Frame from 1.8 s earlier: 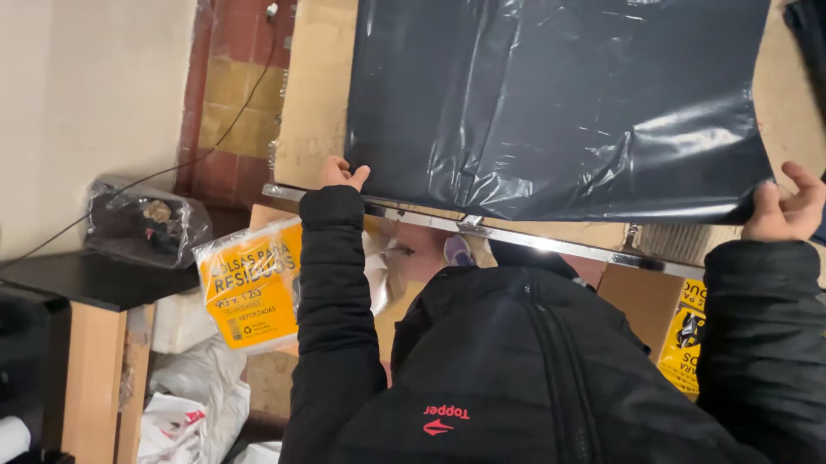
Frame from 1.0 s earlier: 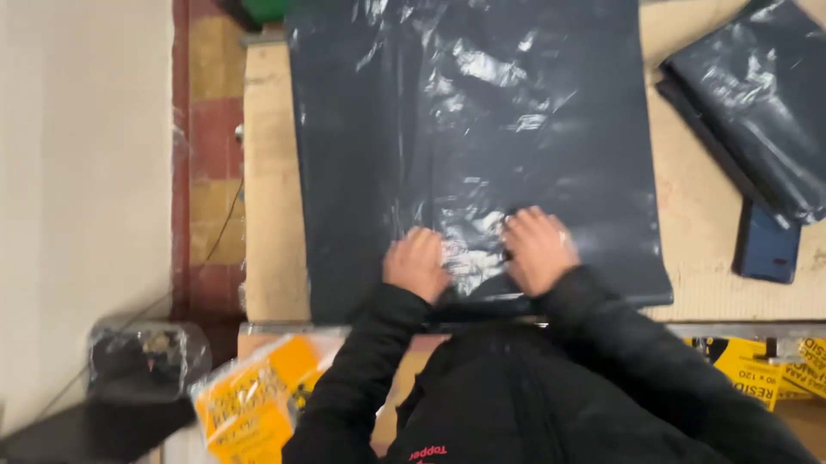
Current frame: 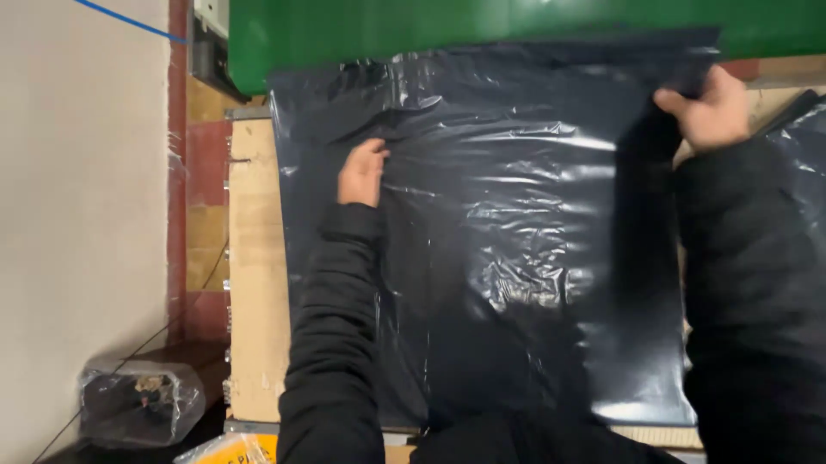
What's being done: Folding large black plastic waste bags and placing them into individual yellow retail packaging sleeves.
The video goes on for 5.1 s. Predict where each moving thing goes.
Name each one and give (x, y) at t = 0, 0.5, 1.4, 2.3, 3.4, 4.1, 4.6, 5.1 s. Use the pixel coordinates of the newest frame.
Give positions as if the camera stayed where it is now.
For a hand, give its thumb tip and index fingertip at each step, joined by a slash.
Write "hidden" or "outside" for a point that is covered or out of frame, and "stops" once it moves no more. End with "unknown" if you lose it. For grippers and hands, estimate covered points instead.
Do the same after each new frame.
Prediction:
black plastic waste bag: (490, 232) (490, 300) (489, 313) (491, 313) (535, 322) (583, 294) (736, 343) outside
left hand: (376, 153)/(381, 142) (261, 216)/(274, 210) (315, 228)/(310, 222) (449, 326)/(433, 295) (486, 278)/(488, 301) (541, 258)/(517, 237) (685, 394)/(679, 376) (457, 268)/(448, 259)
right hand: (659, 99)/(669, 81) (696, 225)/(691, 224) (634, 214)/(644, 210) (498, 341)/(498, 306) (526, 378)/(517, 360) (679, 329)/(684, 299) outside outside

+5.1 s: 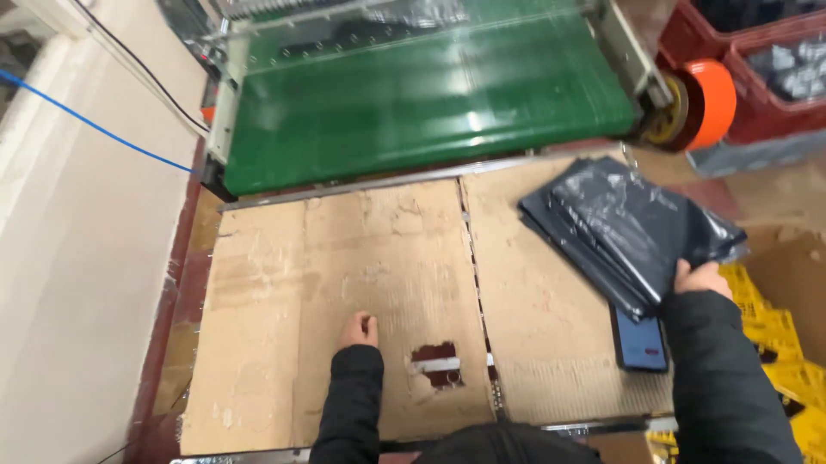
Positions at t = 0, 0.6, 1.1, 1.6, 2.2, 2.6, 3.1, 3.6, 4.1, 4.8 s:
black plastic waste bag: hidden hidden hidden hidden (342, 45) (342, 45) (331, 180) (373, 301) (415, 232) (408, 278)
left hand: (375, 315)/(368, 311) (377, 302)/(373, 307) (363, 225)/(365, 230) (361, 190)/(365, 199) (343, 185)/(357, 192) (310, 191)/(335, 180) (278, 278)/(290, 260) (179, 259)/(191, 242) (282, 314)/(265, 321) (280, 387)/(261, 390)
right hand: (678, 259)/(706, 274) (466, 305)/(477, 272) (456, 294)/(470, 262) (446, 292)/(457, 258) (442, 293)/(453, 260) (446, 292)/(456, 258) (490, 264)/(514, 240) (583, 371)/(582, 378) (566, 263)/(572, 281) (575, 346)/(588, 345)

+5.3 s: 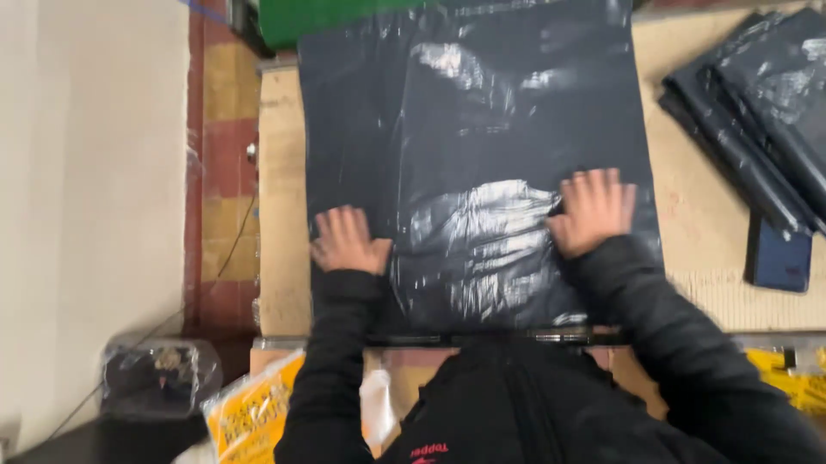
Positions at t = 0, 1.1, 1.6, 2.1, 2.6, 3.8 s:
black plastic waste bag: (475, 168) (474, 182) (462, 204) (476, 245) (464, 210) (484, 190)
left hand: (389, 241)/(355, 210) (332, 154)/(324, 133) (391, 139)/(380, 109) (427, 172)/(427, 158) (263, 171)/(253, 164) (362, 295)/(346, 252)
right hand: (549, 221)/(569, 182) (648, 86)/(648, 79) (482, 129)/(480, 91) (589, 158)/(594, 145) (642, 126)/(642, 125) (503, 225)/(513, 181)

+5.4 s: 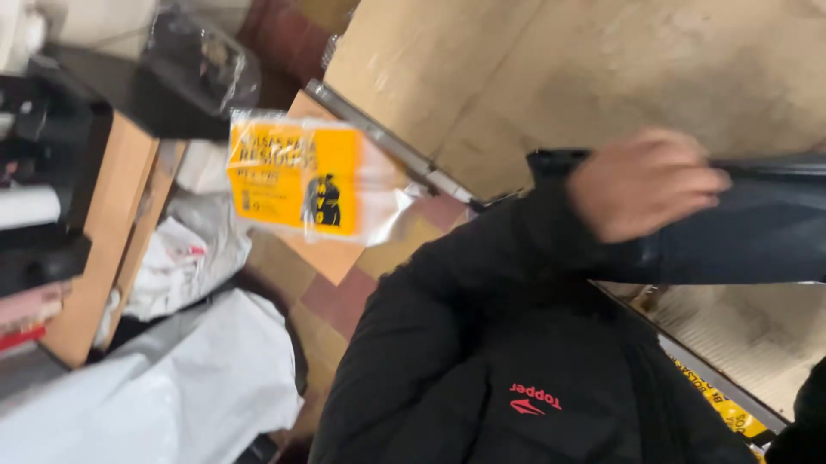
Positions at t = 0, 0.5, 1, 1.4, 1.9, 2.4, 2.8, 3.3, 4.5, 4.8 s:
black plastic waste bag: (710, 219) (646, 182) (611, 163) (421, 217) (550, 112) (735, 62) (711, 187) (607, 197) (515, 141) (516, 145)
yellow printed packaging sleeve: (310, 178) (291, 175) (302, 179) (293, 176) (405, 63) outside outside outside outside outside
left hand: (703, 208)/(718, 184) (378, 188)/(356, 177) (349, 180)/(348, 181) (339, 196)/(339, 191) (509, 209)/(508, 153) (545, 77)/(547, 68) (518, 67)/(516, 73) (529, 80)/(536, 70) (444, 85)/(435, 78) (452, 118)/(453, 98)

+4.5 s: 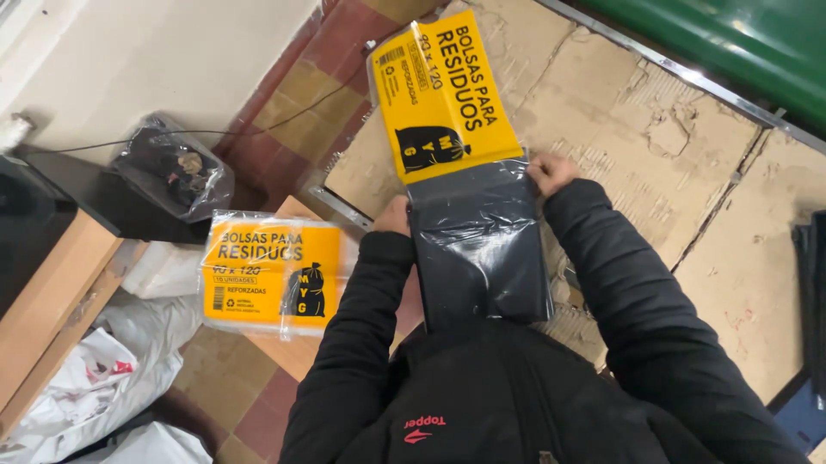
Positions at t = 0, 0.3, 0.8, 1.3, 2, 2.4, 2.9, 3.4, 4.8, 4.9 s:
black plastic waste bag: (480, 251) (482, 255) (624, 302) outside hidden hidden hidden hidden hidden hidden
yellow printed packaging sleeve: (445, 110) (486, 138) (626, 282) outside hidden hidden hidden hidden hidden hidden
black plastic waste bag: hidden hidden (800, 70) (686, 222) (599, 208) (582, 228) (619, 245) (616, 223) (624, 222) (627, 236)
left hand: (417, 209)/(409, 203) (425, 235)/(424, 218) (488, 287)/(510, 288) (463, 291)/(460, 294) (448, 222)/(445, 216) (418, 305)/(403, 316) (368, 264)/(385, 248) (310, 127)/(310, 119) (535, 309)/(548, 276) (503, 298)/(518, 262)
right hand: (529, 168)/(533, 170) (550, 228)/(552, 231) (770, 343)/(755, 347) outside (720, 380)/(746, 382) (692, 335)/(726, 315) (802, 401)/(801, 363) unknown

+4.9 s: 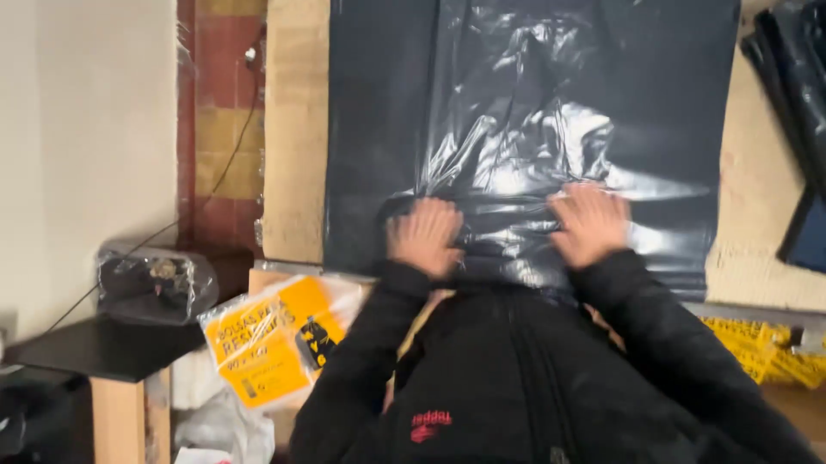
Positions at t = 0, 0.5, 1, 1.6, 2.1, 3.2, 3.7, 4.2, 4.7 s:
black plastic waste bag: (529, 142) (503, 135) (509, 138) (510, 136) (515, 158) (489, 141) (470, 164) (481, 169) (541, 176)
left hand: (453, 259)/(447, 220) (390, 163)/(370, 126) (398, 72)/(379, 42) (336, 35)/(375, 43) (342, 44)/(335, 26) (349, 207)/(345, 184) (370, 199)/(335, 149) (425, 265)/(421, 254) (450, 171)/(435, 176)
right hand: (556, 242)/(557, 206) (527, 133)/(545, 93) outside (709, 11)/(717, 0) (666, 40)/(655, 17) (591, 206)/(603, 172) (592, 160)/(633, 126) (441, 255)/(427, 230) (536, 244)/(526, 238)

